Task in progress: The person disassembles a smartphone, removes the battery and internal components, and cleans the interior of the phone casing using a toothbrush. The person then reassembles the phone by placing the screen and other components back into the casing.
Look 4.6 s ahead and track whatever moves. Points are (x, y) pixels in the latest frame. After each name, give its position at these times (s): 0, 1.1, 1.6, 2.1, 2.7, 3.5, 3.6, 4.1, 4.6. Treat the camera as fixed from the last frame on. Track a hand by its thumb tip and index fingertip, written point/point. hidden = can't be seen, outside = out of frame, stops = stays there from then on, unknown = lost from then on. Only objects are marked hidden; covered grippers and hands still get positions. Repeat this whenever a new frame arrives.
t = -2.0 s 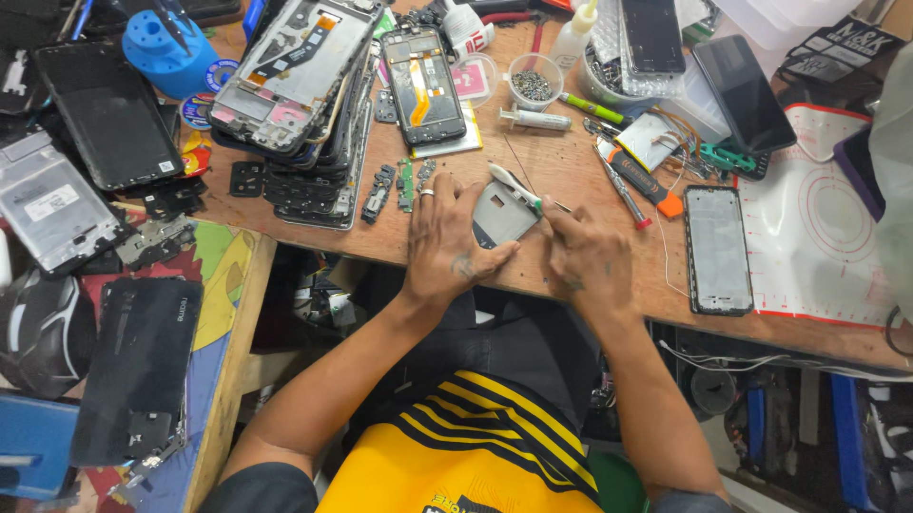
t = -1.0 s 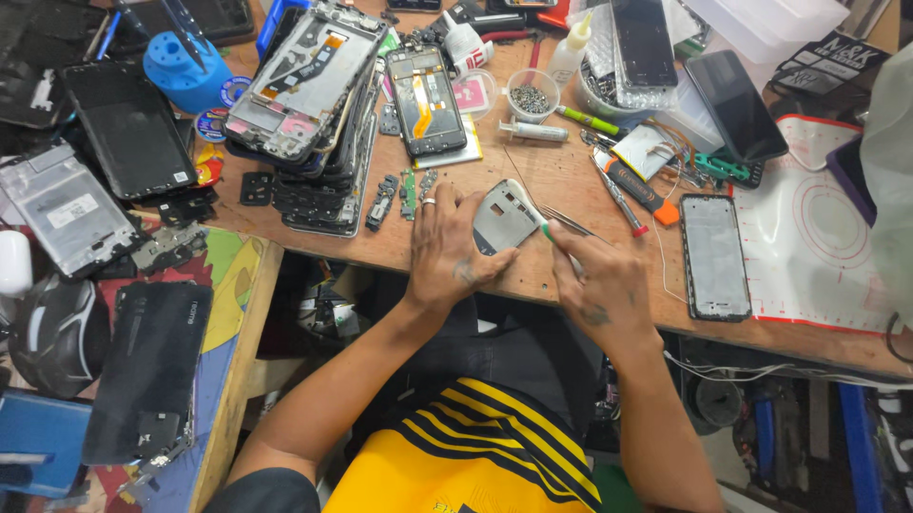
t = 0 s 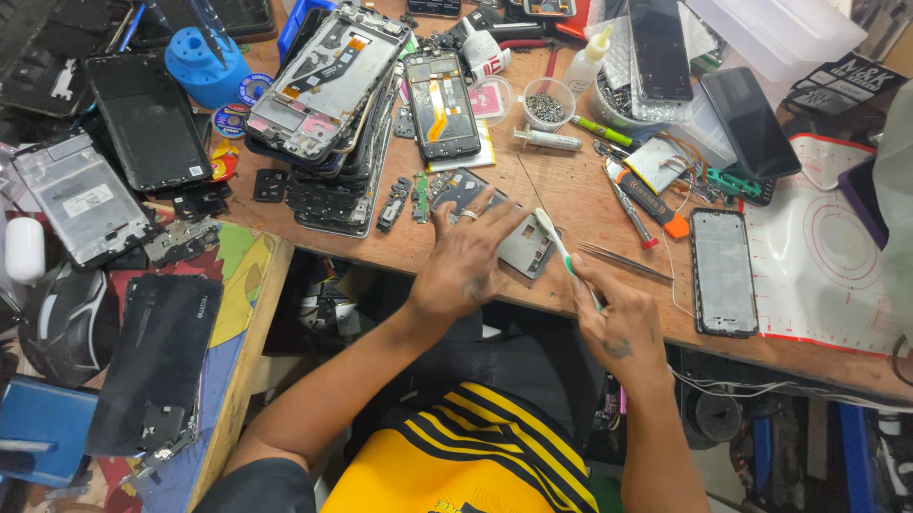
grey and black phone casing frame: (506, 232) (510, 226) (520, 238) (522, 241) (523, 228) (537, 226) stops
white and green toothbrush: (568, 262) (564, 261) (553, 211) (615, 222) (583, 187) (568, 253) (550, 259) (590, 225) (606, 247)
left hand: (504, 269)/(525, 205) (543, 277)/(503, 194) (542, 299)/(521, 201) (535, 271)/(520, 199) (540, 260)/(502, 186) (545, 272)/(500, 182) (541, 271)/(501, 183) (536, 271)/(493, 181) (535, 264)/(494, 185)
right hand: (576, 280)/(576, 255) (571, 283)/(569, 257) (558, 230)/(556, 212) (618, 234)/(623, 207) (579, 213)/(578, 188) (574, 275)/(568, 245) (557, 278)/(547, 252) (588, 240)/(586, 221) (611, 268)/(611, 243)

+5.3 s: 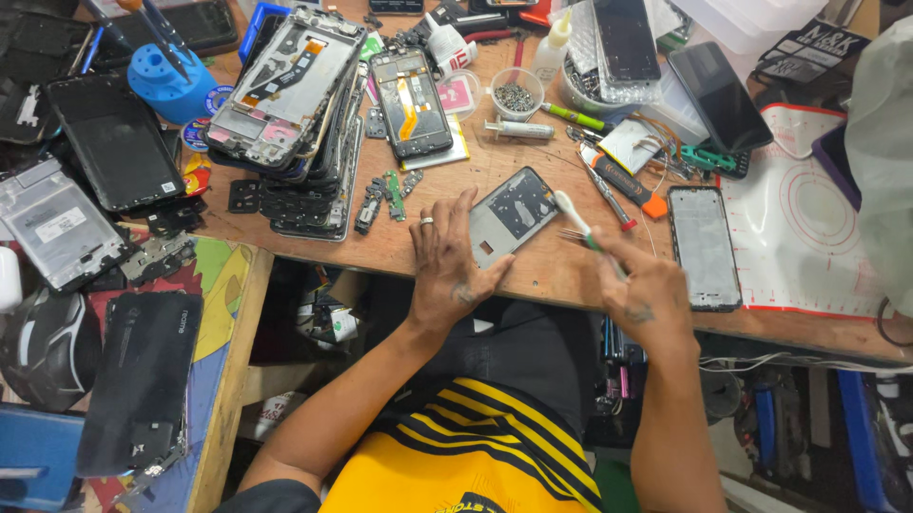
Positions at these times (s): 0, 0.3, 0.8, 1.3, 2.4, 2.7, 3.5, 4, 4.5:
grey and black phone casing frame: (508, 218) (505, 217) (506, 218) (505, 226) (534, 236) (523, 245) (515, 238) (509, 237) (507, 244)
white and green toothbrush: (592, 241) (585, 245) (594, 228) (576, 180) (568, 163) stops
left hand: (509, 263)/(471, 188) (508, 259)/(472, 187) (516, 268)/(479, 198) (524, 250)/(477, 184) (536, 242)/(527, 233) (519, 227)/(512, 221) (519, 235)/(510, 230) (511, 230)/(503, 229) (504, 223)/(500, 217)
right hand: (602, 260)/(597, 234) (596, 267)/(595, 243) (600, 242)/(604, 214) (554, 204)/(560, 197) (559, 188)/(555, 189) (555, 198)/(551, 186) (533, 199)/(543, 198) (532, 199)/(549, 204) (539, 195)/(549, 198)

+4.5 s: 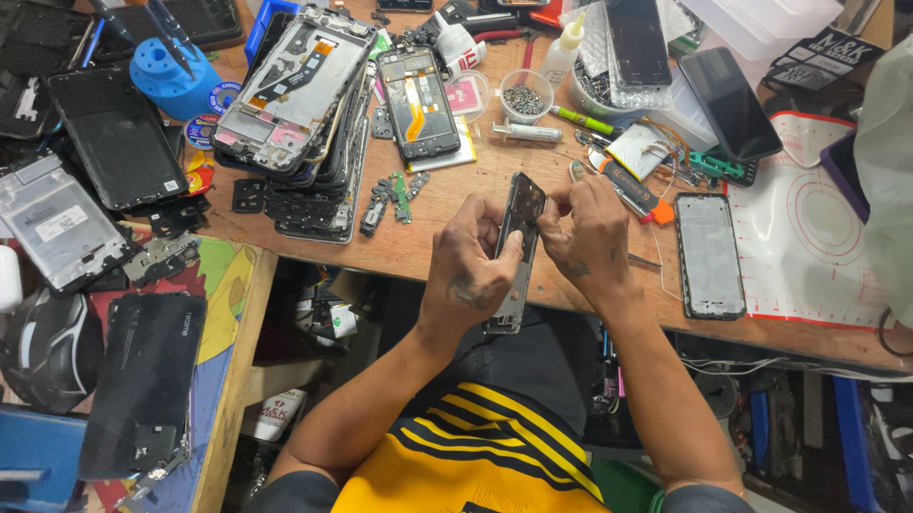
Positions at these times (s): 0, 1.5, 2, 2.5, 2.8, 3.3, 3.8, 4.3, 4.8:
left hand: (517, 233)/(512, 228) (509, 229)/(502, 227) (511, 231)/(502, 226) (510, 231)/(501, 227) (511, 231)/(499, 228) (500, 224)/(495, 222) stops
right hand: (551, 204)/(561, 207) (541, 210)/(553, 212) (545, 215)/(551, 213) (555, 207)/(558, 203) (560, 204)/(563, 205) (569, 194)/(566, 206) (545, 213)/(547, 207) (539, 214)/(541, 210) (538, 215)/(542, 210)

